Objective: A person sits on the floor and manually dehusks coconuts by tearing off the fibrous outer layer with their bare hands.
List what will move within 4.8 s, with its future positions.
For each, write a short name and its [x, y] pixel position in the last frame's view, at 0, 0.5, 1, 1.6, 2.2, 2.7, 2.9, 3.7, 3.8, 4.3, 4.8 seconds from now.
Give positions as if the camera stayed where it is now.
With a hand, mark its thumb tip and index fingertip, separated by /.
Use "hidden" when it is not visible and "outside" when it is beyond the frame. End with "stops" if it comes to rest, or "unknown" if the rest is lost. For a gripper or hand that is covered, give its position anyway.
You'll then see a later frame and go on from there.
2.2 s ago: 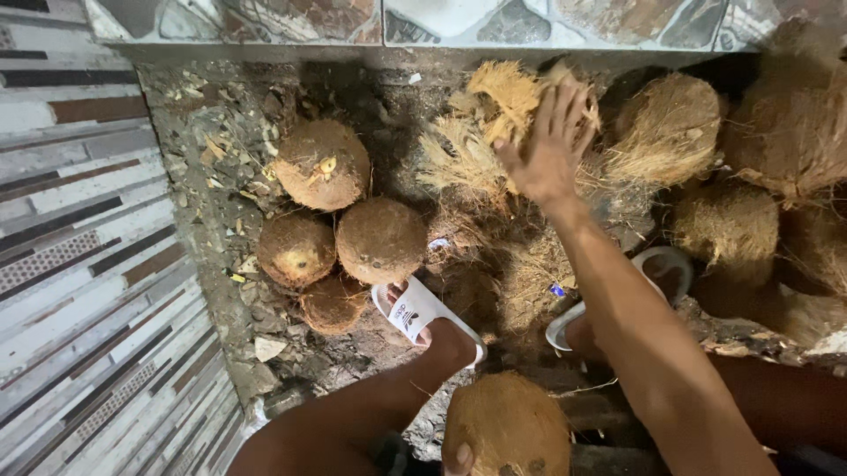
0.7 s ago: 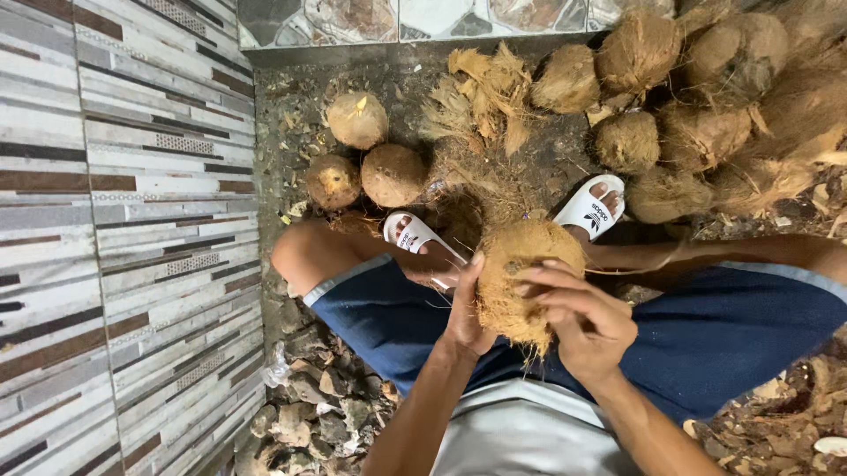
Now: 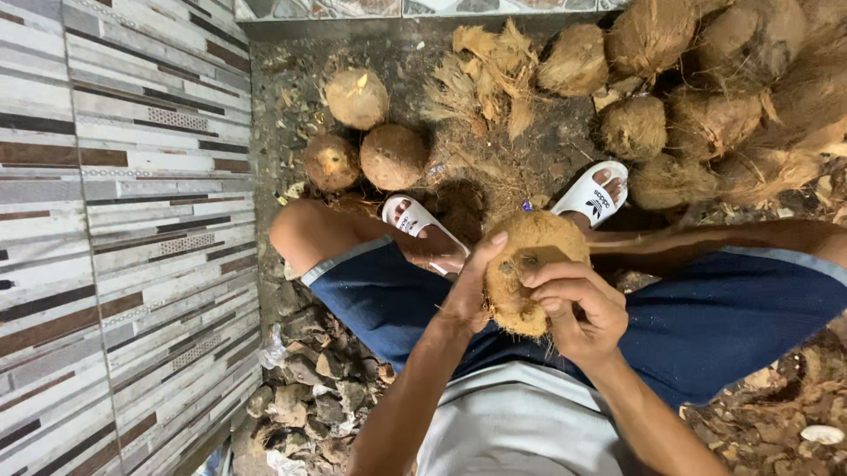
partly husked coconut: [533, 268] [522, 269] [527, 272] [513, 285] [519, 294] [514, 286] [511, 286] [513, 286] stops
left hand: [504, 236]/[521, 235] [490, 239]/[502, 226] [505, 235]/[517, 229] [519, 249]/[522, 252] [534, 246]/[533, 234] [537, 290]/[524, 276] [518, 281]/[493, 282] [520, 277]/[514, 279] [519, 275]/[517, 274] [520, 272]/[519, 273] [547, 276]/[534, 248]
right hand: [548, 305]/[533, 303] [531, 306]/[516, 310] [559, 290]/[541, 301] [540, 279]/[533, 289] [559, 274]/[553, 290] [554, 265]/[548, 270] [539, 275]/[538, 263] [539, 276]/[536, 264] [539, 269]/[538, 256] [535, 270]/[533, 270] [551, 261]/[541, 273]

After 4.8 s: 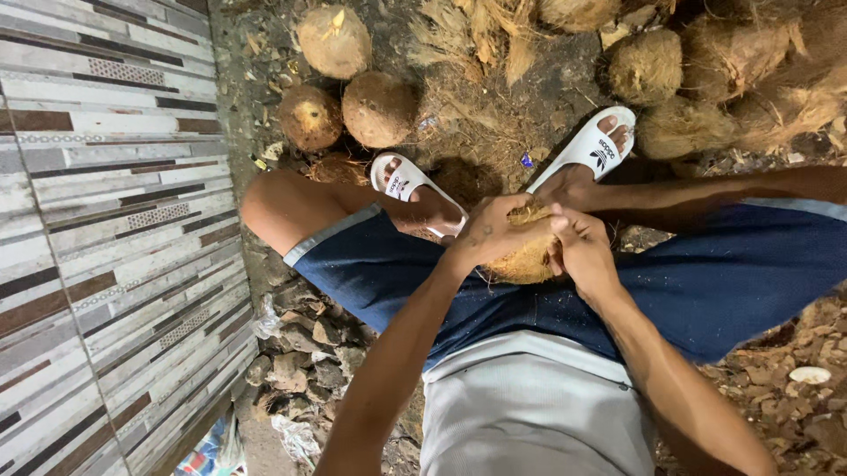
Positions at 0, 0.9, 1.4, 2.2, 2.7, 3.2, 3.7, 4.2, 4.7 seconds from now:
partly husked coconut: [521, 247] [516, 247] [524, 253] [517, 239] [524, 247] [522, 235] [510, 208] [524, 187] [515, 174]
small tuft of husk fiber: hidden hidden hidden [532, 233] [556, 215] [605, 180] [572, 112] [533, 78] outside
left hand: [554, 237]/[538, 207] [545, 217]/[542, 210] [562, 213]/[545, 219] [537, 205]/[527, 212] [533, 222]/[510, 217] [531, 213]/[522, 223] [526, 206]/[503, 197] [529, 207]/[518, 163] [514, 184]/[505, 161]
right hand: [556, 219]/[545, 233] [535, 239]/[544, 273] [539, 228]/[538, 243] [513, 274]/[525, 297] [552, 229]/[579, 260] [587, 189]/[604, 221] [564, 119]/[578, 125] [526, 95]/[537, 90] [510, 30]/outside

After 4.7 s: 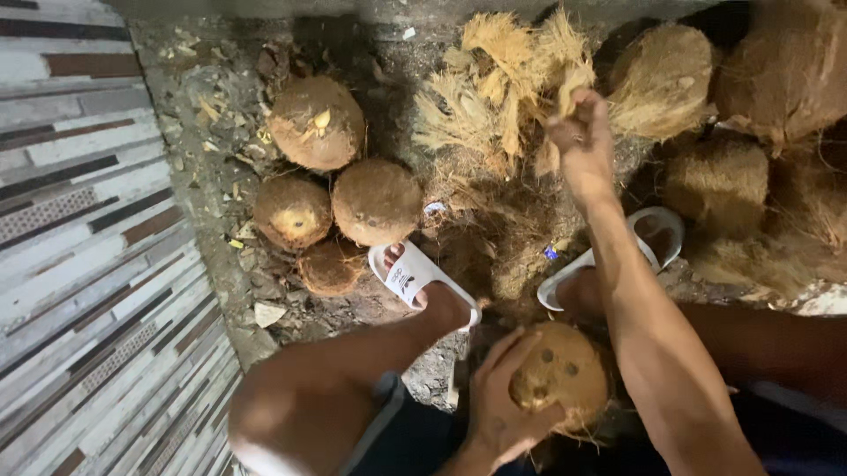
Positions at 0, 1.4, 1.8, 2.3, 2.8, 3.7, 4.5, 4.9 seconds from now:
partly husked coconut: [556, 377] [565, 377] [551, 389] [615, 470] outside outside outside outside
left hand: [558, 409]/[541, 337] [558, 403]/[532, 328] [536, 393]/[509, 333] outside outside/[580, 427] outside/[519, 401] outside/[524, 415] outside/[573, 447]
right hand: [552, 135]/[571, 101] [576, 224]/[553, 178] outside/[632, 334] outside/[673, 411] outside/[635, 459] outside outside outside

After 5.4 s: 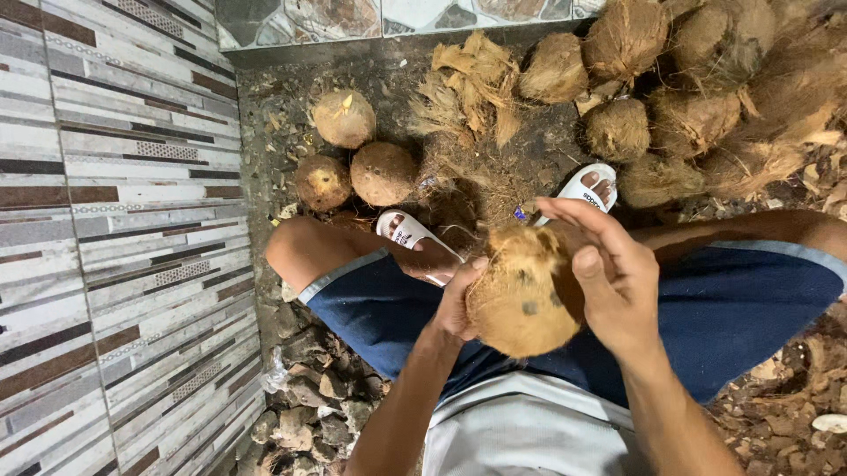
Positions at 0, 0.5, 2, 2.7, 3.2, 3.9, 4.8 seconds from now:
partly husked coconut: [525, 294] [525, 286] [505, 262] [517, 274] [499, 274] [503, 283] [507, 298]
left hand: [491, 260]/[513, 251] [481, 266]/[466, 242] [492, 317]/[448, 217] [479, 321]/[461, 240] [489, 299]/[472, 238] [473, 281]/[485, 234] [479, 254]/[495, 241]
right hand: [551, 261]/[540, 235] [560, 250]/[557, 247] [579, 213]/[594, 219] [588, 194]/[558, 243] [551, 243]/[537, 248] [570, 236]/[544, 274] [554, 280]/[537, 312]

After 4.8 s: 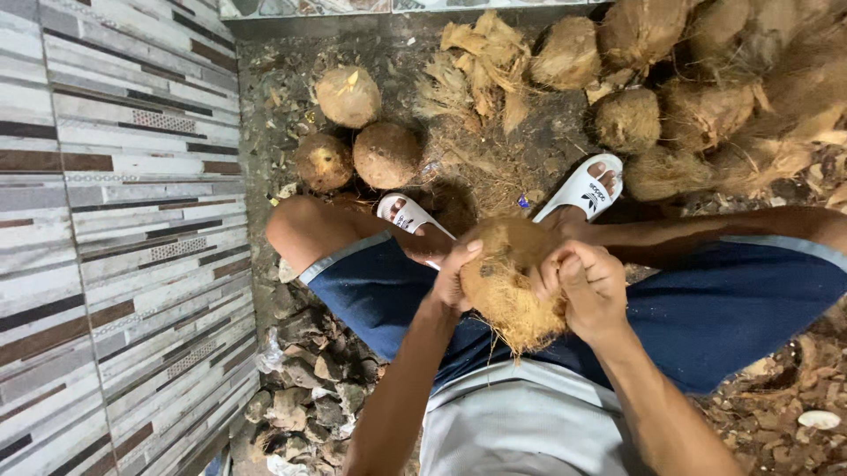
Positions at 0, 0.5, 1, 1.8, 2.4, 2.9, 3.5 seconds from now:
partly husked coconut: [515, 280] [516, 281] [498, 263] [514, 278] [508, 250] [505, 277] [508, 275]
left hand: [486, 235]/[502, 224] [492, 226]/[517, 230] [468, 215]/[500, 220] [460, 290]/[487, 223] [521, 220]/[527, 195] [512, 230]/[520, 257] [525, 231]/[529, 239]
right hand: [569, 262]/[547, 295] [613, 246]/[584, 291] [560, 198]/[553, 201] [532, 256]/[505, 272] [561, 206]/[540, 244] [534, 222]/[521, 247] [530, 253]/[516, 247]

